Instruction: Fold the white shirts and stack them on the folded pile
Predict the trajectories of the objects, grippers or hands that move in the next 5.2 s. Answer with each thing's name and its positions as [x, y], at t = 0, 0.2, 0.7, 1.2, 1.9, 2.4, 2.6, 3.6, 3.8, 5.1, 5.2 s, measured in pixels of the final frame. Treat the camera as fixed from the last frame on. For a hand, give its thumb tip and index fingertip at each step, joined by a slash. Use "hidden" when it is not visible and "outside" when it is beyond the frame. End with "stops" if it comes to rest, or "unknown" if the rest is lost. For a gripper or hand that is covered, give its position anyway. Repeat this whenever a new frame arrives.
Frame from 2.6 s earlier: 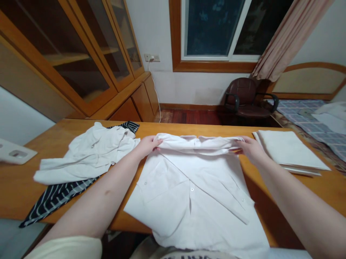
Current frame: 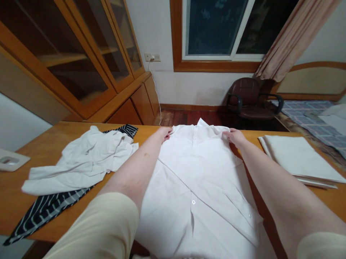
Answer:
white button-up shirt: [197, 191] [197, 192] [197, 191] [196, 200] stops
right hand: [222, 133]/[224, 133] [223, 132]/[225, 133] [225, 130]/[229, 129] [239, 159]/[239, 158] [239, 171]/[241, 174] [231, 157]/[233, 160] [229, 158]/[234, 151] [234, 157]/[235, 152] [216, 172]/[214, 163] [213, 184]/[208, 169] [214, 177]/[209, 171]

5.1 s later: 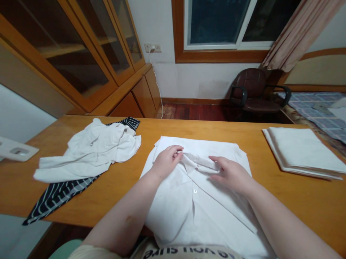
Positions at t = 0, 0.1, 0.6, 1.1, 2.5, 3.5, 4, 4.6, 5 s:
left hand: [181, 155]/[183, 150] [182, 156]/[184, 148] [182, 157]/[185, 150] [188, 173]/[197, 162] [183, 158]/[186, 154] [153, 139]/[152, 141] [157, 145]/[157, 139] [161, 142]/[161, 141] [163, 147]/[162, 145]
right hand: [214, 174]/[210, 160] [215, 168]/[211, 162] [218, 165]/[213, 163] [213, 178]/[207, 167] [219, 178]/[216, 179] [210, 179]/[209, 181] [226, 155]/[226, 156] [238, 148]/[238, 152] [235, 150]/[237, 154]

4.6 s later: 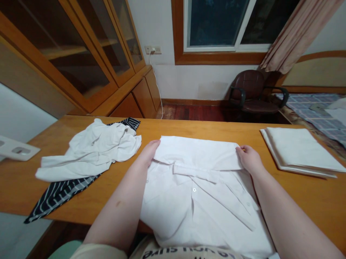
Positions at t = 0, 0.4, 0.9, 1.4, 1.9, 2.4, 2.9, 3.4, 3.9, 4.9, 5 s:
white button-up shirt: [198, 189] [199, 189] [198, 189] [197, 186] [197, 173] [198, 173] [200, 174] [200, 174] [199, 174] [196, 159] [196, 159]
left hand: [161, 142]/[161, 141] [163, 147]/[162, 145] [163, 143]/[162, 145] [162, 144]/[159, 143] [164, 143]/[162, 140] [149, 162]/[146, 155] [150, 194]/[146, 197] [151, 186]/[150, 182] [144, 182]/[143, 175] [178, 149]/[177, 142] [179, 149]/[177, 142]
right hand: [237, 148]/[237, 151] [234, 150]/[235, 154] [237, 150]/[236, 154] [233, 150]/[235, 154] [227, 139]/[229, 137] [235, 155]/[239, 149] [253, 181]/[258, 189] [252, 180]/[256, 188] [254, 180]/[258, 181] [211, 152]/[210, 147] [211, 149]/[211, 147]

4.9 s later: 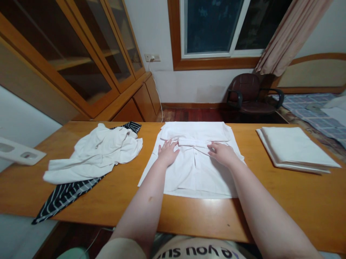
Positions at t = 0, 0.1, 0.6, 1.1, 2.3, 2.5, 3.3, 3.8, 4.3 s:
left hand: [178, 150]/[177, 143] [178, 150]/[177, 143] [184, 149]/[183, 140] [182, 145]/[184, 141] [184, 151]/[187, 143] [179, 148]/[184, 143] [178, 149]/[183, 147] [180, 148]/[180, 150] [187, 152]/[189, 144]
right hand: [209, 151]/[208, 147] [209, 149]/[209, 147] [208, 147]/[212, 142] [211, 145]/[211, 142] [205, 151]/[202, 143] [209, 147]/[208, 143] [214, 149]/[210, 148] [214, 149]/[211, 151] [204, 150]/[203, 142]

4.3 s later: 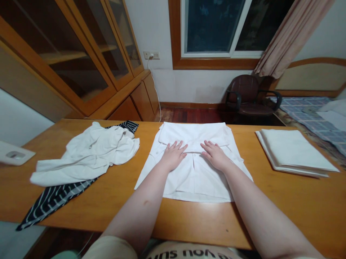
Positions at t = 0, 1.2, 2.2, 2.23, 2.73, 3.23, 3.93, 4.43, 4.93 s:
white button-up shirt: [194, 161] [194, 161] [194, 163] [194, 164] [195, 164] [196, 164] [195, 165] [195, 153] [193, 158]
left hand: [186, 154]/[187, 146] [190, 135]/[186, 126] [165, 128]/[159, 124] [165, 128]/[159, 124] [165, 131]/[166, 127] [162, 129]/[161, 127] [158, 160]/[163, 156] [163, 150]/[167, 147] [156, 148]/[155, 147]
right hand: [203, 152]/[202, 144] [198, 135]/[203, 126] [219, 131]/[227, 127] [220, 131]/[228, 127] [223, 132]/[227, 125] [232, 132]/[233, 128] [233, 169]/[226, 158] [224, 153]/[223, 145] [234, 153]/[226, 146]

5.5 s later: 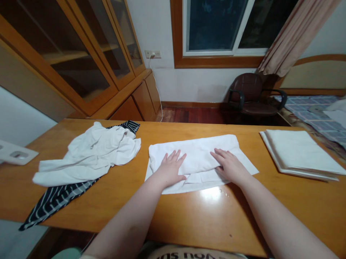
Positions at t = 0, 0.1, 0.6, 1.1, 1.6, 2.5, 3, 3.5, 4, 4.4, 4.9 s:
white button-up shirt: [196, 161] [196, 160] [196, 156] [196, 163] [196, 150] stops
left hand: [186, 177]/[186, 155] [187, 175]/[186, 154] [166, 160]/[176, 150] [172, 183]/[178, 178] [167, 167]/[176, 156] [160, 153]/[158, 151] [158, 156]/[154, 151] [155, 154]/[153, 153] [155, 151]/[151, 148] [185, 171]/[190, 164] [184, 161]/[185, 162]
right hand: [219, 166]/[212, 154] [218, 164]/[211, 153] [229, 159]/[215, 149] [238, 171]/[224, 166] [234, 160]/[225, 153] [236, 153]/[241, 160] [238, 156]/[239, 159] [240, 156]/[242, 159] [236, 157]/[242, 151] [236, 157]/[242, 151] [237, 153]/[243, 153]

